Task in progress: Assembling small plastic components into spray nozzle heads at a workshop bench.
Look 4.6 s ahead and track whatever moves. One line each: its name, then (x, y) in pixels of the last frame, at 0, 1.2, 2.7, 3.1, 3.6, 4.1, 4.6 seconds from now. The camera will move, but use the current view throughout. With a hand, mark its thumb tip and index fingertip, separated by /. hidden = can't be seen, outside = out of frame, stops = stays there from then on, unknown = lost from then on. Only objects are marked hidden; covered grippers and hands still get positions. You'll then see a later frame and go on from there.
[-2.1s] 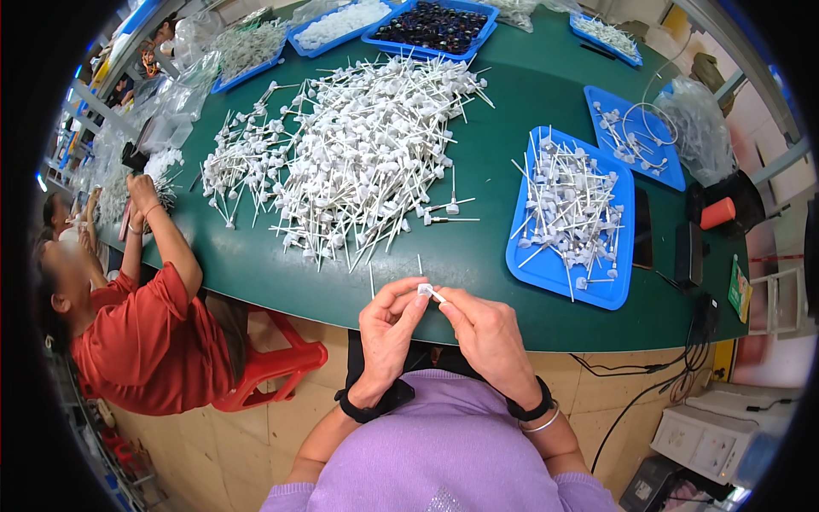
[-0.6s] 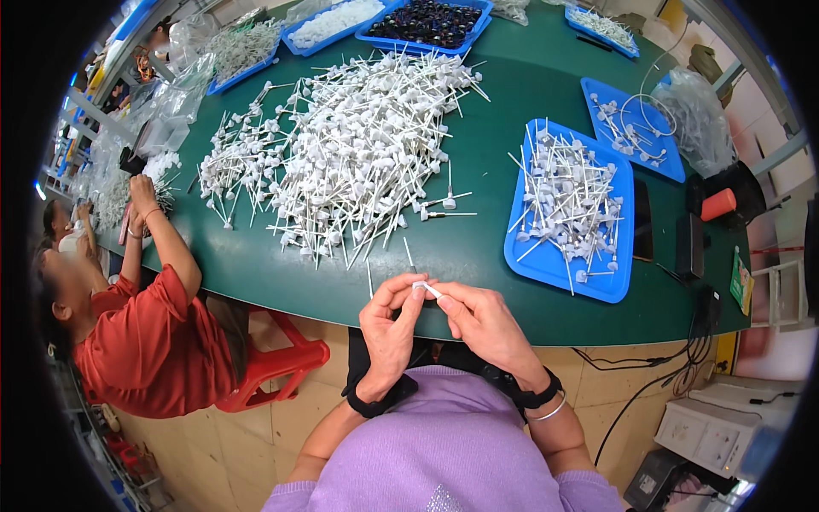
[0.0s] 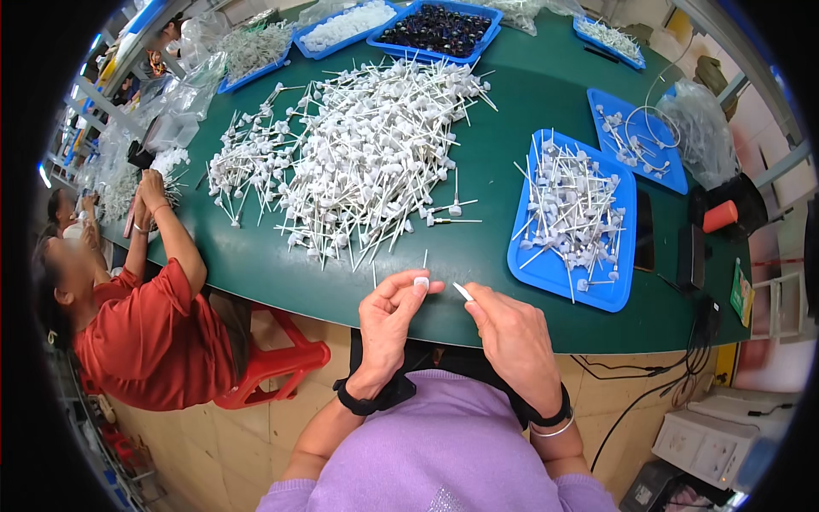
small white pointed tool: (463, 293) (505, 301) (442, 303) (444, 305) (445, 304) (443, 303) (449, 298)
white spray nozzle with tube: (445, 221) (448, 233) (432, 296) (433, 293) (434, 293) (429, 289) (434, 285)
left hand: (423, 283)/(427, 274) (440, 242)/(437, 242) (430, 306)/(435, 287) (430, 307)/(432, 288) (430, 306)/(432, 287) (429, 304)/(429, 285) (432, 299)/(431, 279)
right hand: (471, 307)/(472, 292) (504, 312)/(503, 297) (451, 317)/(446, 297) (451, 314)/(449, 301) (452, 311)/(449, 303) (450, 306)/(443, 302) (453, 308)/(453, 297)

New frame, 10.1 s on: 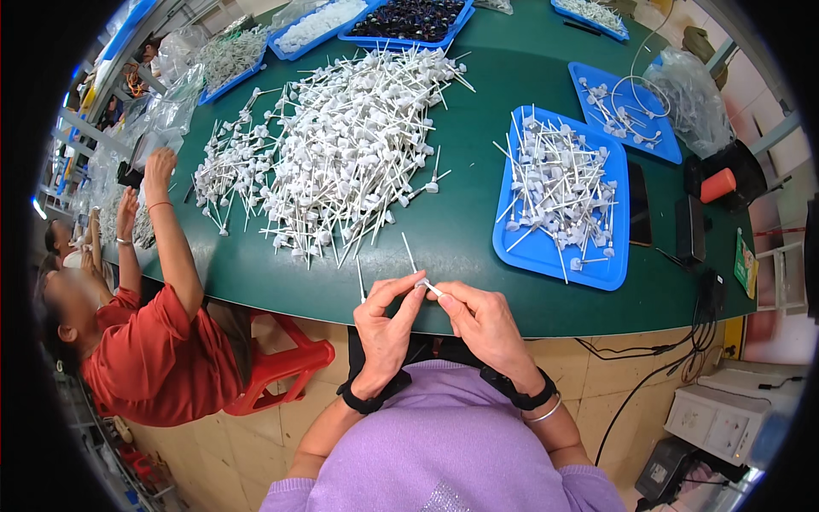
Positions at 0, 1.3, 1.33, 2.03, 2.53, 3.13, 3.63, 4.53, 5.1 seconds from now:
small white pointed tool: (435, 291) (432, 289) (432, 289) (430, 294) (437, 293) (554, 265) (523, 280) (442, 292) (437, 291)
white spray nozzle with tube: (417, 274) (417, 276) (417, 276) (416, 279) (421, 278) (514, 236) hidden hidden hidden
white spray nozzle with tube: (361, 288) (361, 288) (361, 288) (361, 288) (361, 288) (361, 288) (361, 288) (425, 280) (425, 282)
left hand: (420, 292)/(420, 272) (419, 289)/(418, 273) (418, 289)/(418, 273) (416, 292)/(416, 276) (419, 291)/(420, 271) (509, 256)/(511, 217) (351, 324)/(359, 304) (427, 291)/(430, 270) (426, 294)/(427, 273)
right hand: (441, 295)/(434, 293) (439, 301)/(437, 286) (439, 301)/(437, 287) (437, 304)/(442, 301) (444, 302)/(448, 298) (548, 277)/(547, 259) (524, 290)/(519, 269) (450, 305)/(444, 281) (447, 302)/(441, 286)

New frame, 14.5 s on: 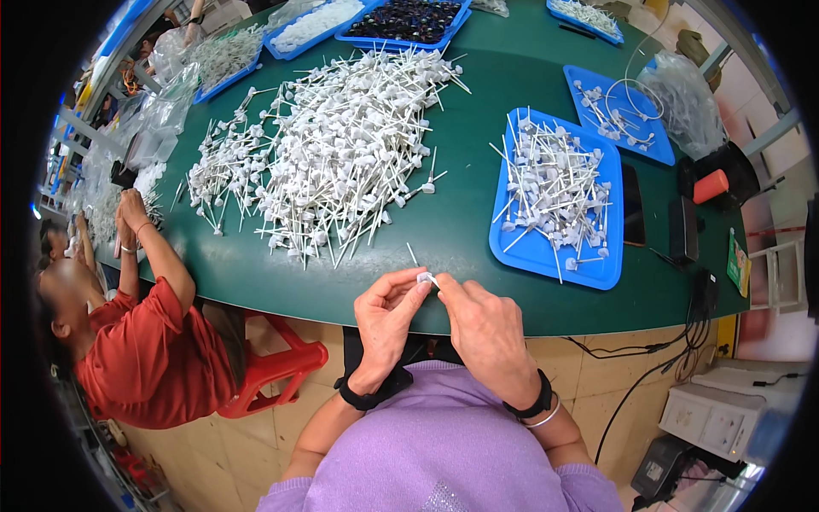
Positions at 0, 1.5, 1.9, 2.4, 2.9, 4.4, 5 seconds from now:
small white pointed tool: (435, 282) (428, 283) (435, 285) (527, 285) (521, 290) (482, 258) (416, 281)
white spray nozzle with tube: (430, 180) (430, 180) (430, 180) hidden hidden (415, 283) (401, 276)
left hand: (423, 287)/(421, 270) (420, 284)/(420, 268) (423, 290)/(426, 273) (443, 196)/(458, 170) (431, 201)/(432, 195) (409, 295)/(421, 276) (399, 286)/(403, 267)
right hand: (453, 304)/(445, 281) (449, 305)/(442, 282) (457, 307)/(447, 284) (530, 299)/(530, 272) (532, 301)/(527, 281) (479, 266)/(473, 257) (424, 293)/(423, 280)

